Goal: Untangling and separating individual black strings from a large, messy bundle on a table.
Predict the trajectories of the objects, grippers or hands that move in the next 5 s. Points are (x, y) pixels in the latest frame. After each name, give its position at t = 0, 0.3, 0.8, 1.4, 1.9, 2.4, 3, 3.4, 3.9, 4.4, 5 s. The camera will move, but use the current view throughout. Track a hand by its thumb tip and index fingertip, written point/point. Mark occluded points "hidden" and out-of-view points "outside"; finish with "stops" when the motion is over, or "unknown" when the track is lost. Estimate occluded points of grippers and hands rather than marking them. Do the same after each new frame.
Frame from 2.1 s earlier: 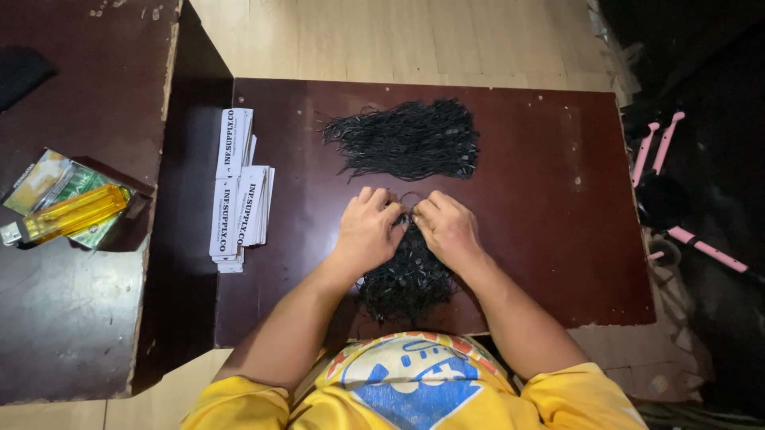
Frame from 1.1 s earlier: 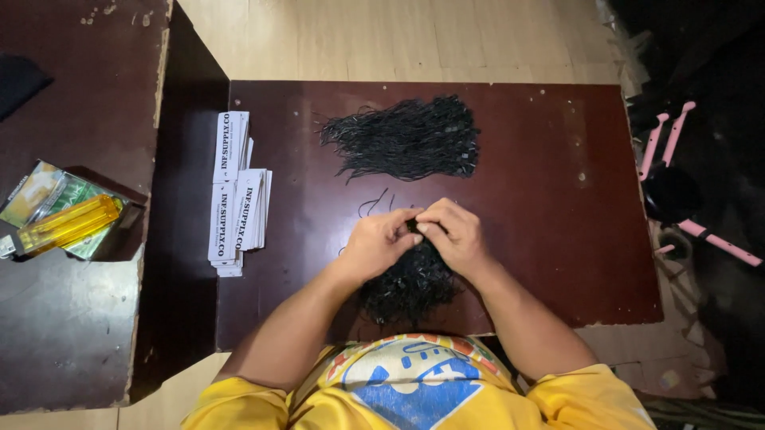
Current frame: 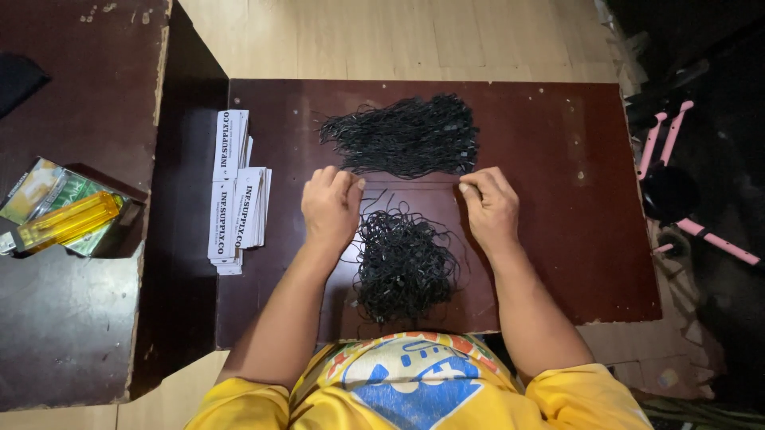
single black string: hidden hidden hidden hidden hidden hidden hidden hidden (412, 216) (412, 222) (417, 230)
left hand: (362, 182)/(354, 189) (358, 183)/(347, 187) (352, 183)/(346, 187) (365, 198)/(365, 186) (365, 197)/(361, 177) (403, 218)/(404, 191) (378, 200)/(391, 190) (394, 217)/(393, 212) (401, 221)/(393, 220) (413, 228)/(403, 231) (422, 242)/(425, 224)
right hand: (464, 184)/(462, 180) (469, 183)/(465, 178) (465, 185)/(460, 179) (432, 203)/(429, 184) (445, 195)/(449, 183) (425, 210)/(420, 193) (440, 196)/(435, 184) (427, 224)/(421, 223) (428, 214)/(420, 210) (419, 224)/(419, 221) (419, 223)/(419, 224)

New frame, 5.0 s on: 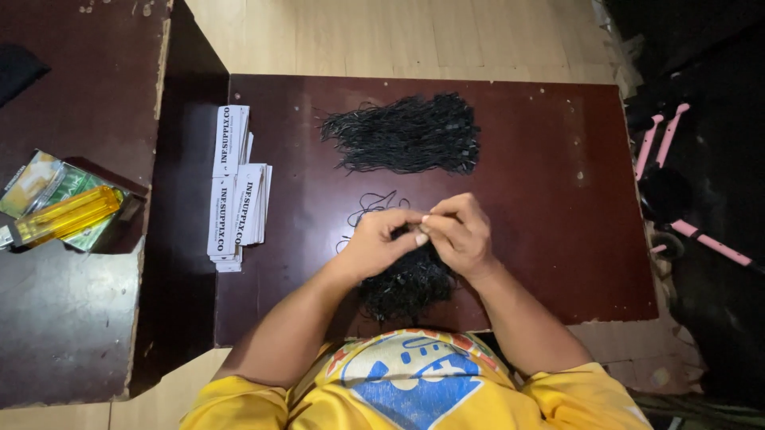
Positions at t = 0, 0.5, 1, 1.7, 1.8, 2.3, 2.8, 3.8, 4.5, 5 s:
single black string: (422, 228) (437, 187) (417, 181) (414, 180) (414, 180) (413, 179) (413, 177) hidden hidden hidden
left hand: (426, 239)/(430, 221) (381, 191)/(379, 192) (358, 182)/(355, 176) (352, 184)/(354, 181) (352, 185)/(355, 180) (357, 193)/(360, 190) (379, 199)/(385, 193) (384, 200)/(380, 187) (387, 206)/(391, 205) (379, 196)/(387, 193)
right hand: (423, 221)/(424, 222) (495, 173)/(498, 172) (480, 180)/(477, 174) (468, 186)/(463, 177) (481, 184)/(472, 179) (472, 191)/(462, 186) (463, 191)/(454, 181) (447, 197)/(446, 185) (423, 225)/(420, 223) (435, 217)/(429, 214)

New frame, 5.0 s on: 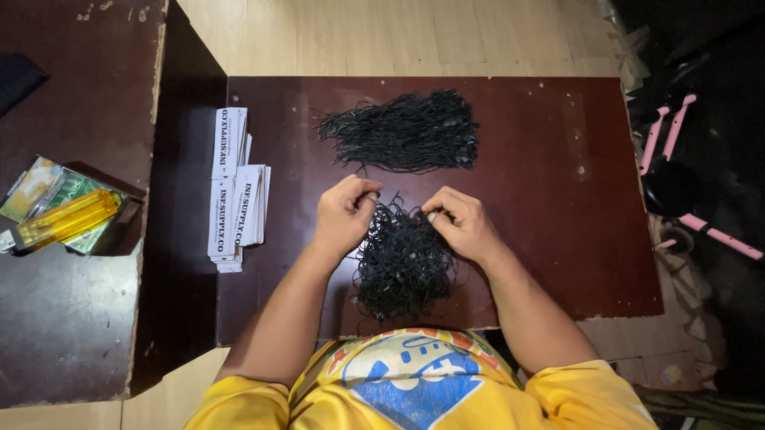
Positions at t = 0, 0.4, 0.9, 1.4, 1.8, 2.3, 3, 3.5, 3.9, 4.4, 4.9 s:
single black string: hidden hidden hidden (414, 210) (417, 223) (423, 215) (453, 205) (437, 203) (416, 222) (415, 183) (436, 206)
left hand: (374, 194)/(381, 191) (376, 197)/(385, 194) (382, 202)/(390, 199) (387, 205)/(395, 202) (427, 244)/(427, 199) (410, 226)/(409, 230) (385, 202)/(382, 188) (401, 232)/(393, 232) (417, 237)/(422, 204) (368, 186)/(364, 191) (421, 232)/(424, 234)
right hand: (431, 214)/(424, 211) (432, 211)/(426, 206) (427, 213)/(424, 210) (430, 212)/(432, 208) (419, 221)/(421, 216) (442, 195)/(444, 201) (471, 179)/(467, 173) (456, 185)/(456, 178) (420, 219)/(417, 221) (466, 178)/(464, 178) (459, 186)/(458, 190)

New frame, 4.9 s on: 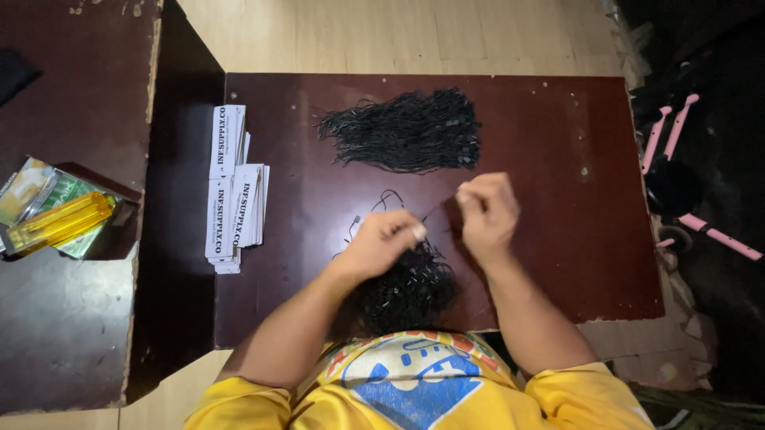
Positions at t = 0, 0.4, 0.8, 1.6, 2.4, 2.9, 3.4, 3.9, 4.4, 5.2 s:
single black string: (438, 207) (437, 195) (414, 182) (414, 176) (414, 174) hidden hidden hidden hidden hidden
single black string: hidden hidden hidden hidden hidden hidden (425, 224) (429, 219) (436, 207) (411, 182)
left hand: (422, 233)/(425, 235) (386, 215)/(391, 212) (363, 180)/(350, 186) (355, 191)/(359, 186) (384, 202)/(389, 182) (385, 204)/(394, 193) (405, 218)/(406, 203) (402, 214)/(405, 187) (427, 238)/(421, 240) (357, 184)/(350, 182)
right hand: (462, 187)/(461, 192) (495, 170)/(495, 169) (467, 179)/(466, 176) (477, 183)/(468, 180) (444, 195)/(438, 182) (442, 218)/(436, 214) (435, 228)/(444, 226) (439, 209)/(442, 211) (454, 191)/(452, 191) (467, 179)/(463, 175)

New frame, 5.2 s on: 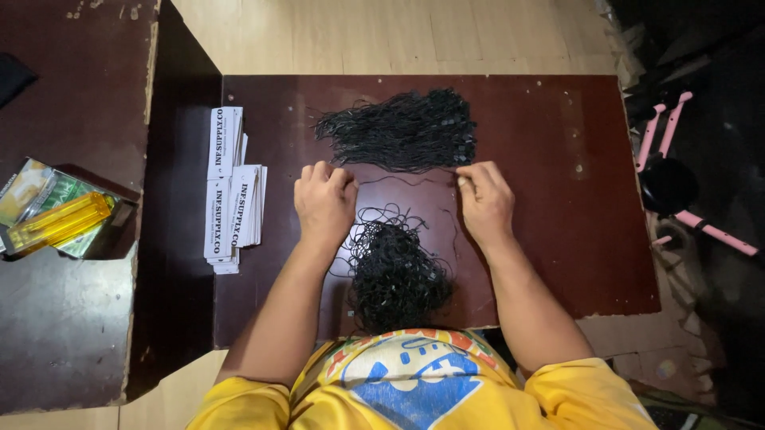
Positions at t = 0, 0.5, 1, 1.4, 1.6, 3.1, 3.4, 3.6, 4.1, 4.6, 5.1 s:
single black string: hidden hidden hidden hidden hidden hidden hidden (422, 216) (423, 222) (428, 188) (407, 179)
left hand: (354, 184)/(347, 182) (349, 193)/(355, 192) (352, 198)/(353, 191) (400, 218)/(396, 193) (401, 216)/(393, 186) (415, 262)/(415, 215) (413, 253)/(422, 217) (418, 241)/(421, 213) (425, 237)/(427, 211) (371, 191)/(371, 194) (351, 183)/(348, 178)
right hand: (463, 177)/(459, 174) (458, 192)/(444, 189) (458, 188)/(452, 176) (438, 202)/(426, 190) (431, 203)/(423, 182) (423, 216)/(427, 214) (426, 216)/(430, 215) (426, 216)/(433, 216) (423, 217)/(427, 220) (487, 169)/(485, 182) (463, 176)/(467, 178)

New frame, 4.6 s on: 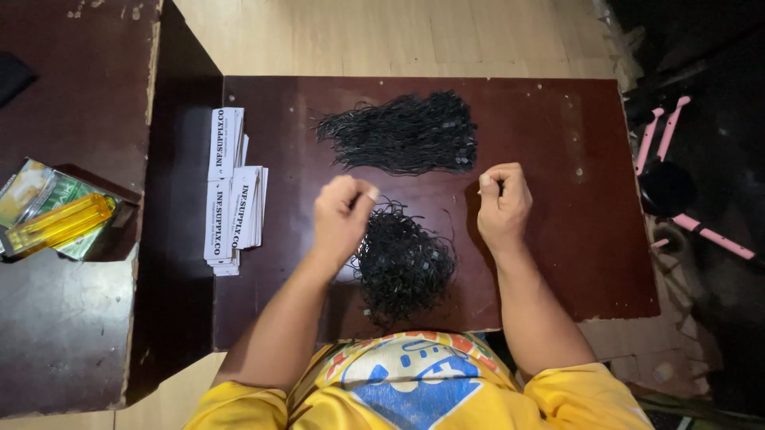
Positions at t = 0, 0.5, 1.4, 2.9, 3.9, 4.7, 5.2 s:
single black string: (430, 190) (408, 180) (408, 178) hidden hidden hidden hidden
single black string: hidden hidden hidden (425, 216) (417, 187) (411, 180) (408, 176)
left hand: (373, 192)/(373, 195) (352, 184)/(350, 179) (371, 202)/(376, 193) (414, 225)/(417, 207) (362, 184)/(358, 189) (366, 203)/(371, 199) (359, 198)/(363, 177)
right hand: (489, 171)/(487, 184) (465, 177)/(469, 180) (459, 188)/(451, 177) (437, 211)/(442, 213) (474, 178)/(475, 177) (459, 197)/(449, 198) (461, 190)/(454, 177)

